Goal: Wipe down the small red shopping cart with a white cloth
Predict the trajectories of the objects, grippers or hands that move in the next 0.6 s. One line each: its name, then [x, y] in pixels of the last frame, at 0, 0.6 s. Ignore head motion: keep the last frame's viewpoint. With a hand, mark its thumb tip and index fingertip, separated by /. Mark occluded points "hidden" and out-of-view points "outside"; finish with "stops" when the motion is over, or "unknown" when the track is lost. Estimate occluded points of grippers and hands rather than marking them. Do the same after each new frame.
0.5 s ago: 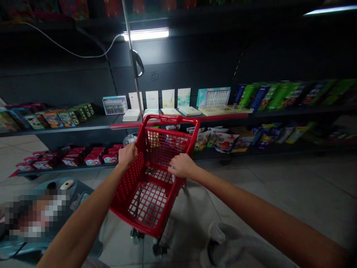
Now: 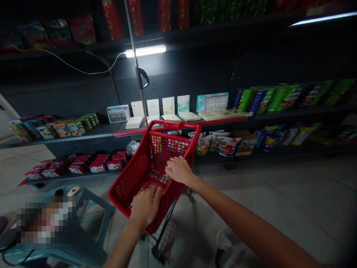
small red shopping cart: [156, 171] [165, 171]
white cloth: [186, 168] [200, 152]
left hand: [158, 187]/[157, 194] [158, 197]/[155, 203]
right hand: [166, 166]/[170, 168] [205, 155]/[206, 147]

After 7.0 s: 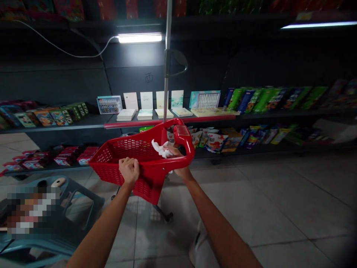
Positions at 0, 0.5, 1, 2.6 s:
white cloth: [163, 150] [160, 151] hidden [197, 162]
left hand: [136, 159]/[137, 168] [129, 163]/[125, 172] [123, 163]/[120, 172] [120, 157]/[123, 163]

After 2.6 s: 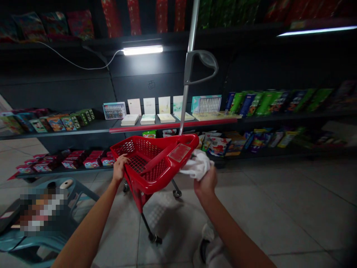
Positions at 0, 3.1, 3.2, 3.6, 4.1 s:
small red shopping cart: [152, 164] hidden [139, 171] [127, 171] [120, 169]
white cloth: [197, 165] hidden [174, 151] [165, 153] [146, 161]

